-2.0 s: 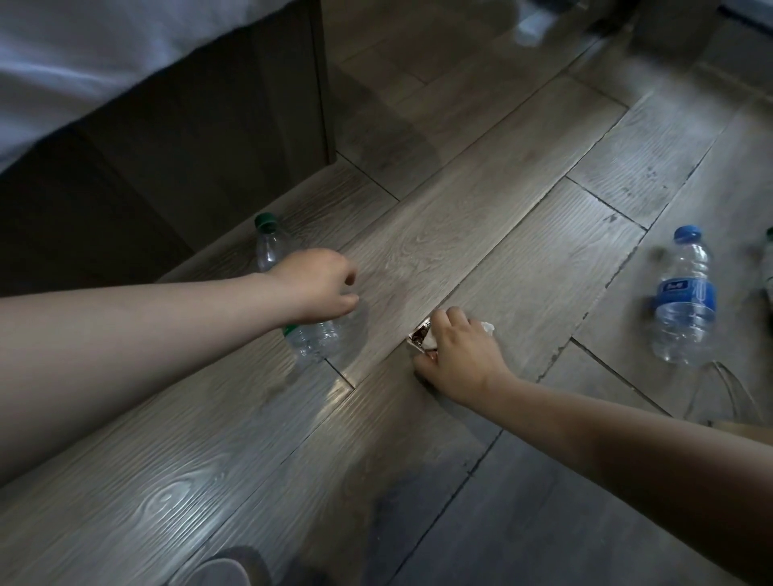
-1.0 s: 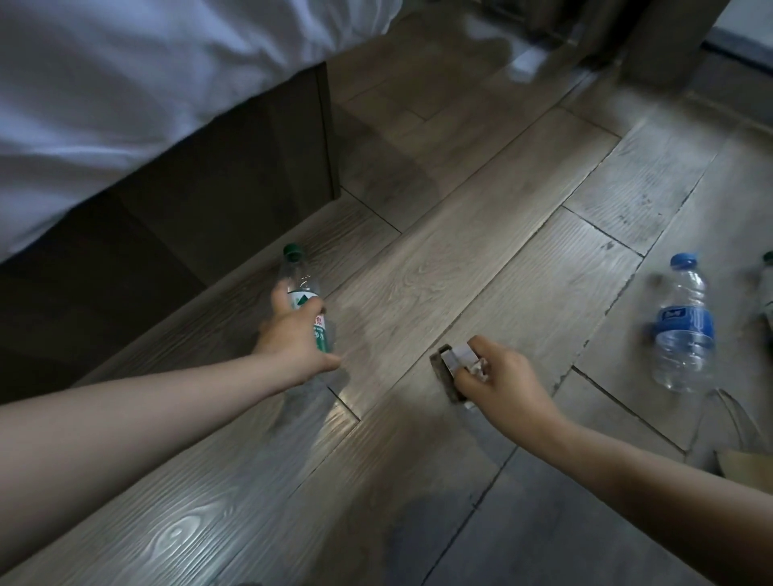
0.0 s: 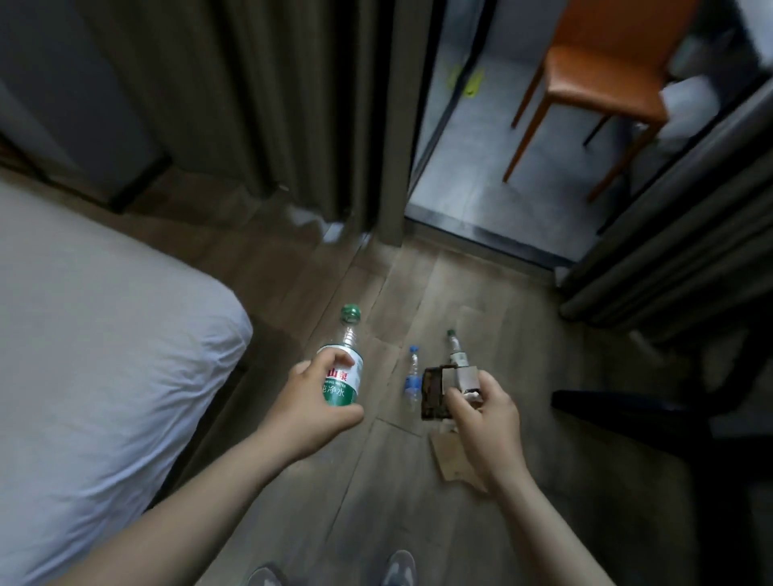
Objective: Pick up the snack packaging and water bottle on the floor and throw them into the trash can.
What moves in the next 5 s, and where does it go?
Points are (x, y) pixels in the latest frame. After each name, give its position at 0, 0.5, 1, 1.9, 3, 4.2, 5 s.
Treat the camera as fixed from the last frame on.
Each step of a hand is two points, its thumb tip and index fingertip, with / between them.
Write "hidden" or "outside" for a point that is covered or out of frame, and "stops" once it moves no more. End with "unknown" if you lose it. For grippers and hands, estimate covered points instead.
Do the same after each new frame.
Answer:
brown and white snack packaging: (449, 391) outside hidden hidden hidden hidden hidden
right hand: (451, 394)/(455, 402) outside unknown

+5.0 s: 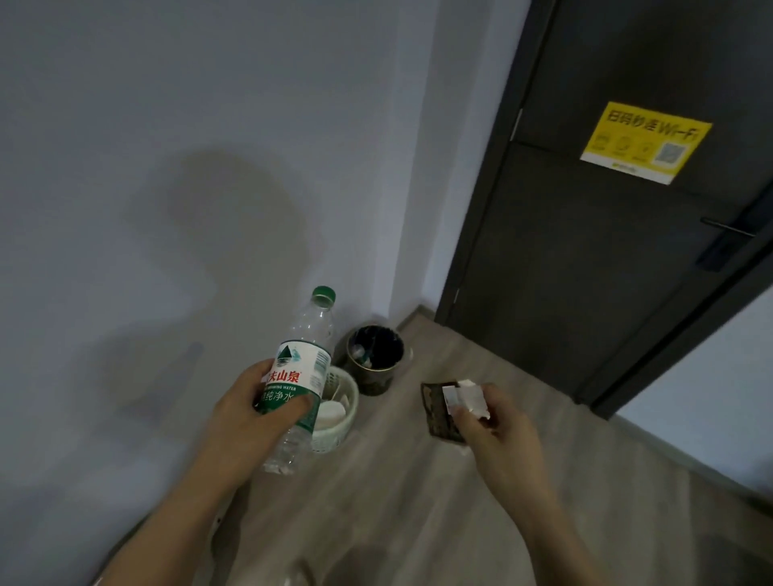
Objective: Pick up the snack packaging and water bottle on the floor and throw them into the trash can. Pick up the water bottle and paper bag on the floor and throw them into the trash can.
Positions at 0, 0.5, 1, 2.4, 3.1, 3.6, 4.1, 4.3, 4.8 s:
green-label water bottle: (297, 378) (294, 343) (286, 381) (341, 395) (375, 359) (375, 359) (375, 359) (375, 359) hidden
brown and white snack packaging: (453, 408) (394, 359) (365, 374) (324, 396) (324, 396) (324, 396) (324, 396) (324, 396) hidden
left hand: (313, 398)/(292, 368) (298, 310)/(284, 293) (298, 335)/(283, 328) (354, 353)/(342, 351) (384, 334)/(382, 325) (392, 288)/(388, 283) (363, 203)/(354, 183) (307, 205)/(288, 175) unknown
right hand: (456, 402)/(452, 402) (378, 311)/(375, 306) (352, 328)/(351, 324) (389, 357)/(388, 355) (424, 348)/(422, 346) (426, 294)/(424, 290) (402, 204)/(391, 190) (354, 186)/(336, 170) unknown

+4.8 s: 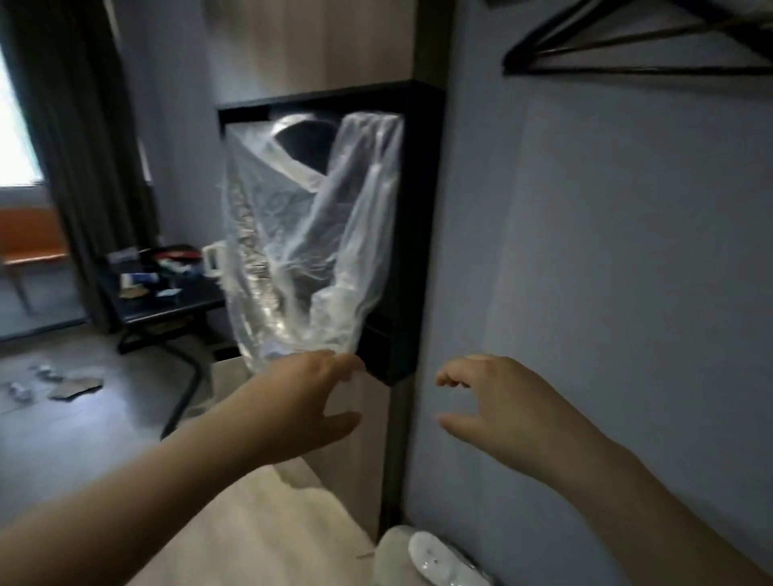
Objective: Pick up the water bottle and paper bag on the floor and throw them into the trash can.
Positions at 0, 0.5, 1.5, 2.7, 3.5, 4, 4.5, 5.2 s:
left hand: (367, 413)/(376, 360) (159, 352)/(154, 319) outside outside outside outside outside outside
right hand: (428, 409)/(425, 374) (224, 326)/(218, 308) (46, 305)/(45, 297) outside outside outside outside/(6, 261) (41, 276)/(48, 279)

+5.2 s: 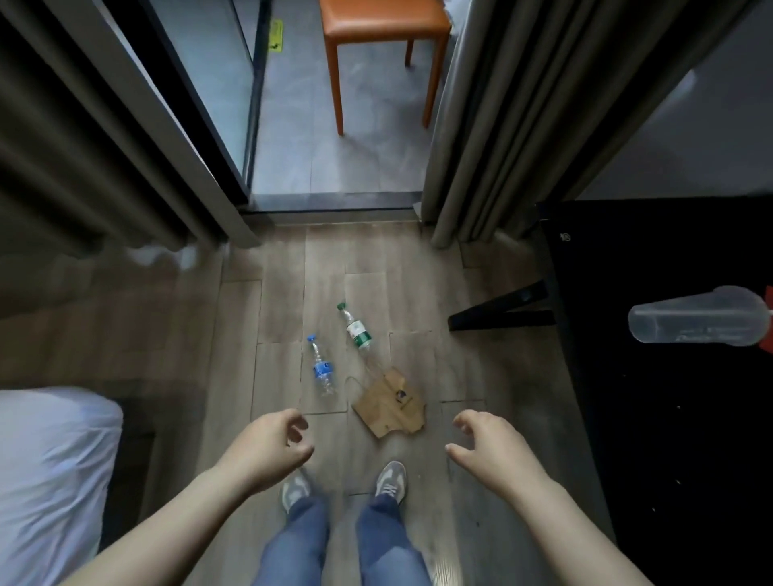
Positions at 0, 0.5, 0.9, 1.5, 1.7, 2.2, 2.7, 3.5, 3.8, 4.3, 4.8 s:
blue-label water bottle: (321, 366) (321, 366) (321, 366) (323, 365) (324, 365) (326, 363) (323, 347) (383, 206) (464, 61) hidden hidden
torn brown paper bag: (389, 405) (389, 405) (389, 405) (389, 405) (383, 405) (383, 399) (396, 376) (579, 330) outside hidden hidden
left hand: (312, 444)/(308, 428) (321, 400)/(315, 395) (328, 385)/(319, 381) (338, 366)/(318, 369) (338, 366)/(318, 364) (338, 366)/(319, 354) (334, 349)/(312, 330) (407, 230)/(388, 164) (498, 125)/outside unknown
right hand: (443, 443)/(450, 418) (411, 398)/(418, 386) (395, 394)/(405, 383) (388, 385)/(405, 368) (385, 386)/(402, 368) (386, 379)/(395, 370) (386, 355)/(396, 345) (577, 250)/(617, 226) outside unknown

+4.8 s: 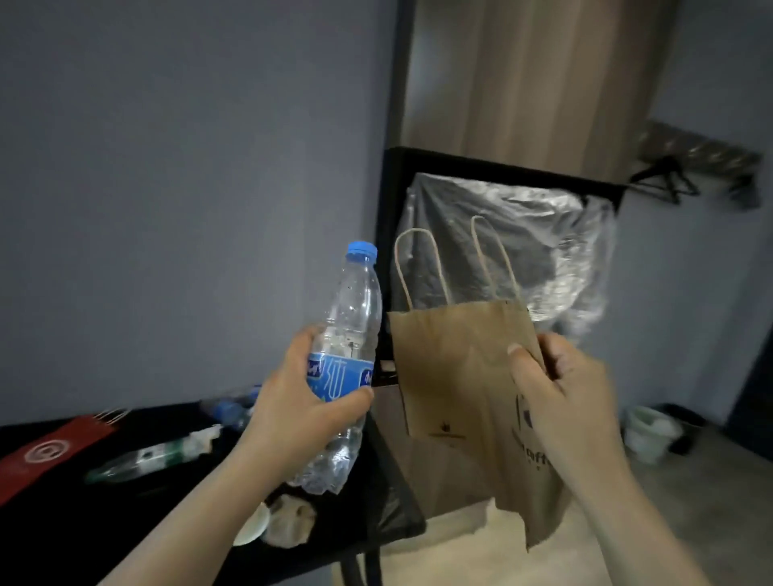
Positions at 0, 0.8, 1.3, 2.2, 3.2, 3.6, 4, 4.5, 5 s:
blue-label water bottle: (341, 371) (630, 298) (646, 295) (732, 305) (768, 304) (743, 304) (722, 304) (715, 312) (690, 321)
torn brown paper bag: (481, 405) (747, 362) (738, 357) outside outside outside (758, 337) (749, 342) (726, 352)
left hand: (366, 394)/(337, 335) (645, 324)/(622, 270) (662, 316)/(647, 277) (738, 323)/(725, 296) (768, 320)/(753, 301) (741, 320)/(728, 306) (719, 321)/(707, 309) (710, 329)/(694, 320) (684, 341)/(671, 334)
right hand: (509, 343)/(519, 380) outside/(772, 320) (766, 317)/(752, 322) outside outside outside (761, 329)/(765, 327) (746, 335)/(751, 335) (722, 351)/(723, 351)

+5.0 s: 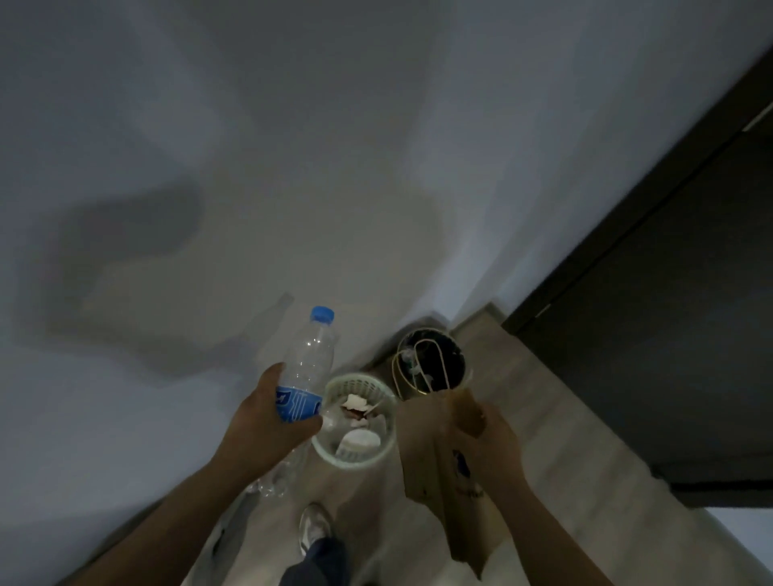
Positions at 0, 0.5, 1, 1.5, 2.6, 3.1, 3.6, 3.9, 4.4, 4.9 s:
blue-label water bottle: (298, 401) (297, 365) (312, 387) (320, 403) (437, 351) (466, 322) (466, 322) (466, 322) hidden hidden
torn brown paper bag: (447, 469) (424, 402) (383, 395) (365, 406) (395, 389) (395, 389) (395, 389) (395, 389) (395, 389) hidden
left hand: (320, 422)/(296, 370) (313, 410)/(285, 370) (326, 436)/(299, 403) (331, 441)/(307, 413) (432, 380)/(414, 367) (446, 363)/(436, 347) (435, 354)/(431, 342) (453, 332)/(450, 315) (363, 250)/(340, 205) unknown
right hand: (450, 428)/(460, 416) (414, 382)/(412, 387) (383, 376)/(383, 383) (374, 394)/(374, 385) (471, 407)/(469, 403) (481, 399)/(479, 395) (489, 381)/(485, 374) (504, 351)/(496, 339) (425, 216)/(397, 188) unknown

